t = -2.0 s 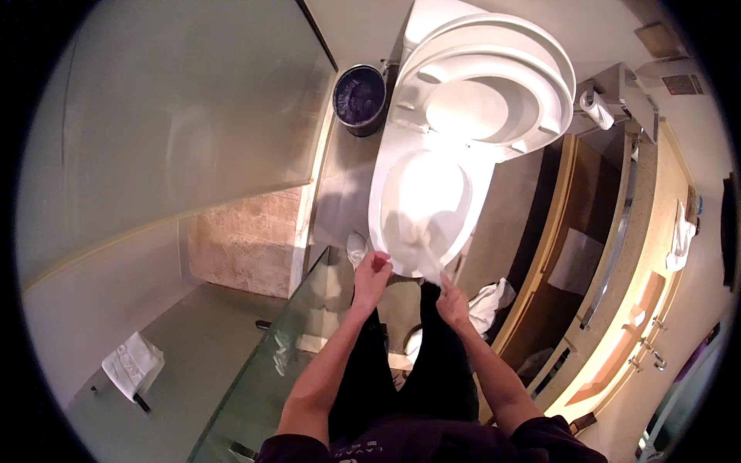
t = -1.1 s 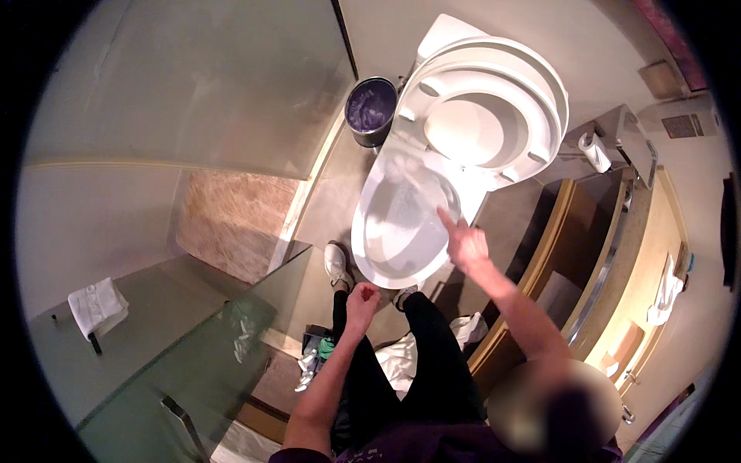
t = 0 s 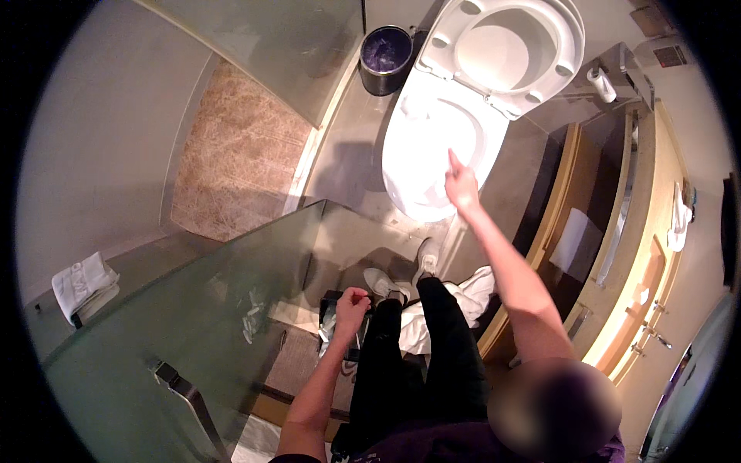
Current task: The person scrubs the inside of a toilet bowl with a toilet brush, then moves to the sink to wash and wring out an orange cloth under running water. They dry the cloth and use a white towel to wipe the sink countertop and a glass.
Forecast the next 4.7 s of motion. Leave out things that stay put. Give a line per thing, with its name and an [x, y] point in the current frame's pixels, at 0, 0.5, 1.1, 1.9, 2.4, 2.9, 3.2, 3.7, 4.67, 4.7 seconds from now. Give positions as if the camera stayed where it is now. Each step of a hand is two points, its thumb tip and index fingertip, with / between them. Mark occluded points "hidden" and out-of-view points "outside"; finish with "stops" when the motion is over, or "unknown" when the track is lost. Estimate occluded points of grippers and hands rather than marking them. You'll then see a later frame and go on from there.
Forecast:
white toilet brush: [438, 134] [432, 233] [511, 174] [453, 204] [377, 220] [442, 229] [411, 225] [448, 240] [449, 232] [442, 245]
left hand: [368, 298]/[365, 293] [380, 301]/[378, 299] [386, 300]/[383, 298] [376, 312]/[373, 309] [388, 337]/[380, 322] [382, 341]/[378, 329] [385, 341]/[382, 329] [387, 342]/[383, 330] [446, 291]/[441, 279] [448, 290]/[442, 277]
right hand: [449, 175]/[451, 148] [464, 281]/[454, 253] [499, 235]/[511, 211] [470, 247]/[471, 223] [399, 252]/[392, 230] [453, 262]/[450, 239] [417, 255]/[422, 239] [474, 270]/[471, 255] [452, 287]/[463, 266] [446, 299]/[459, 279]

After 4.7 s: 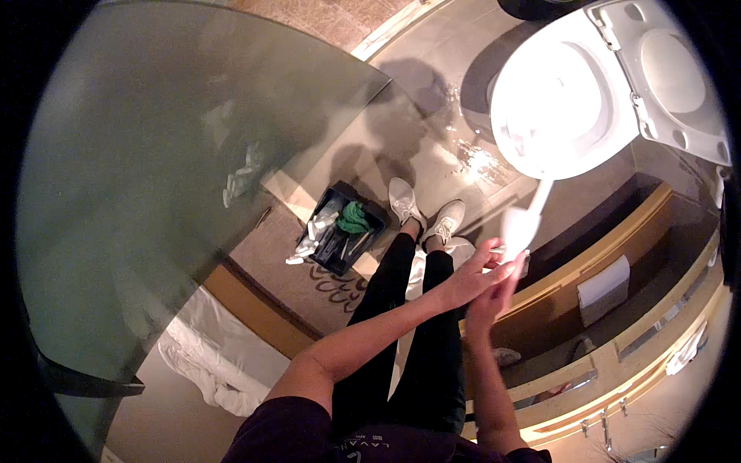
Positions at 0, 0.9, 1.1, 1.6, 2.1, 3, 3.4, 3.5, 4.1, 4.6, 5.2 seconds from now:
white toilet brush: [533, 211] [358, 245] [347, 242] hidden hidden hidden hidden hidden hidden hidden hidden
frosted glass shower door: [162, 168] [162, 168] [162, 168] [162, 168] hidden hidden hidden hidden hidden [54, 212] [50, 185]
left hand: [507, 268]/[502, 246] [359, 248]/[356, 249] [371, 254]/[368, 249] [399, 225]/[388, 194] [67, 338]/[50, 324] [44, 243]/[34, 243] unknown
right hand: [494, 274]/[519, 259] [452, 314]/[451, 297] [458, 317]/[457, 301] [505, 289]/[515, 270] [527, 253]/[530, 234] [545, 291]/[542, 277] [520, 298]/[520, 288] [524, 295]/[524, 287] [517, 274]/[515, 258] [460, 311]/[459, 303] [464, 312]/[465, 299]

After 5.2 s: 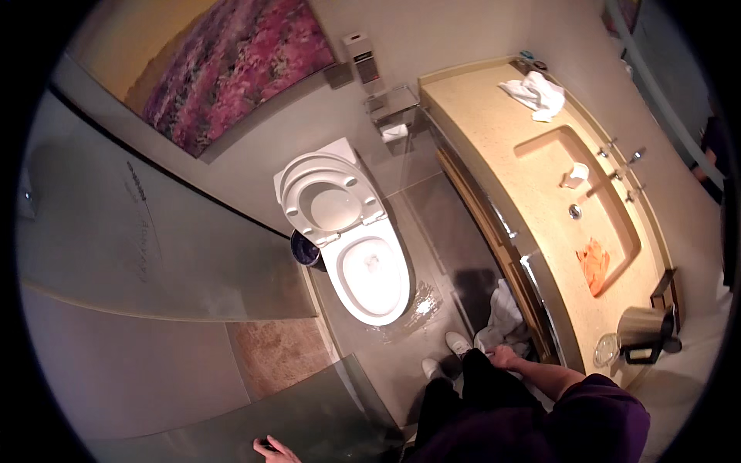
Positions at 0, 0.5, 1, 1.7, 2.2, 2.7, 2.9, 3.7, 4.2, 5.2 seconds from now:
frosted glass shower door: [272, 422] [259, 453] hidden hidden hidden hidden hidden hidden hidden hidden
round clear glass ashtray: [607, 350] [607, 350] [607, 350] [591, 297] [581, 235] [571, 207] [577, 206] [583, 190] [569, 204] [588, 186]
white mug: [575, 175] [575, 175] [575, 175] [575, 175] [570, 173] [558, 160] [552, 153] stops
left hand: [269, 438]/[256, 439] [293, 398]/[274, 381] [470, 364]/[479, 344] [566, 231]/[577, 216] [567, 189]/[575, 175] [563, 166]/[566, 155] [607, 155]/[601, 142] [595, 150]/[596, 148] [560, 199]/[558, 194] [573, 183]/[578, 179]
right hand: [489, 357]/[485, 353] [513, 361]/[511, 355] [563, 363]/[566, 363] [582, 317]/[587, 311] [575, 262]/[579, 259] [566, 232]/[571, 232] [571, 227]/[577, 227] [582, 274]/[585, 272] [574, 288]/[584, 286] [601, 274]/[600, 280]

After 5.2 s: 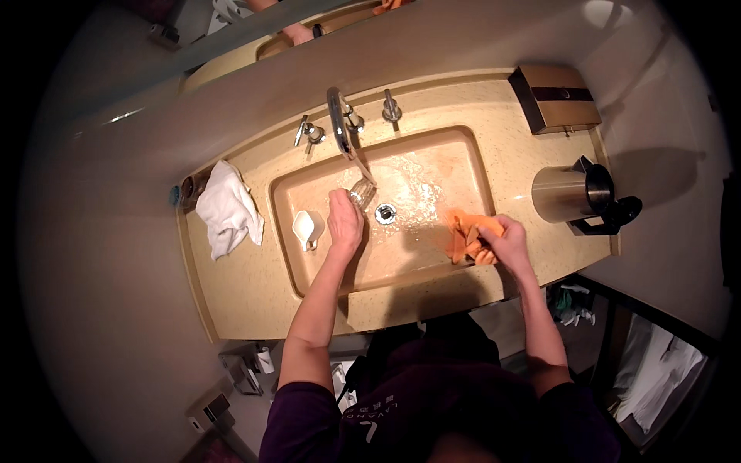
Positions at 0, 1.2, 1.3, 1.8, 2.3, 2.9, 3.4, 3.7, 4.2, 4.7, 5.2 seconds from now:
round clear glass ashtray: [361, 194] [372, 199] [374, 195] [376, 196] [380, 199] [377, 192] [380, 189] [382, 196] [385, 190] [387, 206] [239, 217]
orange cloth: [472, 237] [435, 203] [435, 203] [435, 208] [432, 208] [438, 211] [433, 214] [420, 225] [420, 223] [430, 229] [445, 224]
left hand: [350, 204]/[346, 196] [370, 192]/[372, 179] [366, 184]/[373, 175] [361, 181]/[379, 185] [366, 185]/[382, 194] [368, 185]/[376, 182] [384, 193]/[381, 191] [380, 196]/[378, 192] [380, 186]/[377, 173] [399, 228]/[383, 185] [259, 219]/[222, 210]
right hand: [479, 231]/[484, 227] [397, 211]/[386, 201] [397, 216]/[384, 204] [386, 220]/[382, 213] [376, 212]/[369, 198] [393, 191]/[397, 184] [396, 187]/[403, 187] [391, 180]/[400, 181] [398, 178]/[407, 181] [414, 209]/[411, 210] [462, 203]/[458, 203]

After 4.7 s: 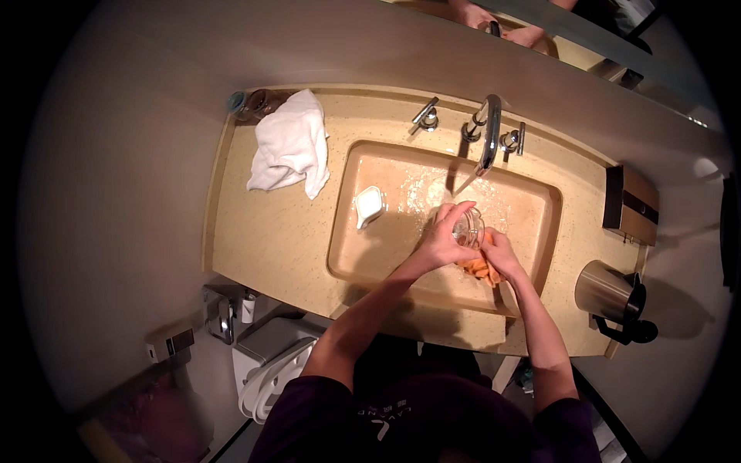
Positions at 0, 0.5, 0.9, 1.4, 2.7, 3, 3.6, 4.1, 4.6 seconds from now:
round clear glass ashtray: [465, 227] [303, 160] [288, 154] stops
white mug: [369, 205] [369, 205] [369, 205] [363, 204] [454, 204] [445, 203] [461, 195] [440, 190] [446, 199]
orange cloth: [482, 263] [495, 264] [493, 262] [490, 270] [466, 235] [468, 216] [493, 255] [482, 247] [464, 243]
left hand: [464, 251]/[469, 204] [326, 173]/[287, 143] [312, 174]/[294, 160] [355, 221]/[357, 226] [436, 220]/[447, 222] [431, 221]/[441, 220] [452, 202]/[452, 213] [453, 203]/[445, 204] [452, 211]/[444, 214]
right hand: [477, 237]/[471, 235] [519, 253]/[515, 251] [513, 262]/[512, 265] [521, 261]/[508, 254] [476, 189]/[459, 195] [470, 201]/[462, 201] [523, 240]/[524, 238] [495, 213]/[497, 212] [454, 226]/[446, 204]

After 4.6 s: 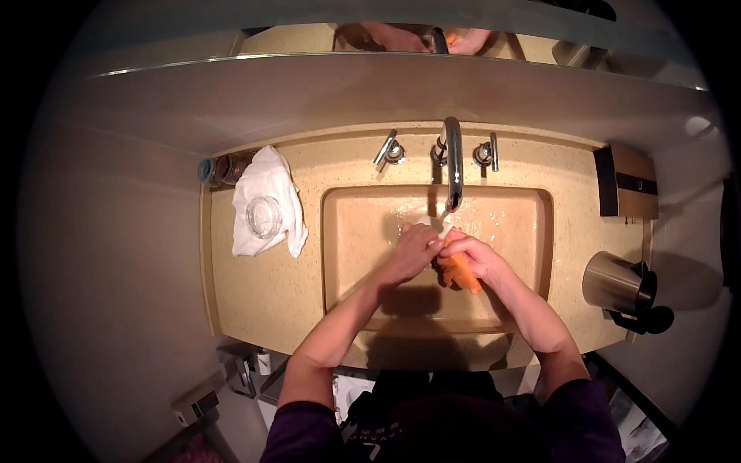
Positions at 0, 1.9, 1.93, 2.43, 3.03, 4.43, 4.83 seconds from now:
white mug: [432, 228] [435, 232] [436, 234] [436, 237] [437, 231] [431, 239] [405, 246]
orange cloth: [459, 269] [447, 275] [448, 276] [457, 244] [467, 264] [504, 276] [504, 276]
steel electric kettle: [619, 285] [619, 285] [619, 285] [619, 285] [619, 285] [617, 285] [589, 311]
left hand: [440, 239]/[433, 243] [428, 218]/[432, 219] [426, 213]/[431, 219] [430, 218]/[434, 228] [422, 214]/[440, 217] [433, 234]/[418, 221] [408, 245]/[389, 229]
right hand: [445, 253]/[434, 232] [433, 253]/[426, 248] [429, 261]/[423, 254] [458, 235]/[453, 221] [484, 238]/[472, 242] [621, 321]/[626, 310] [604, 336]/[604, 333]

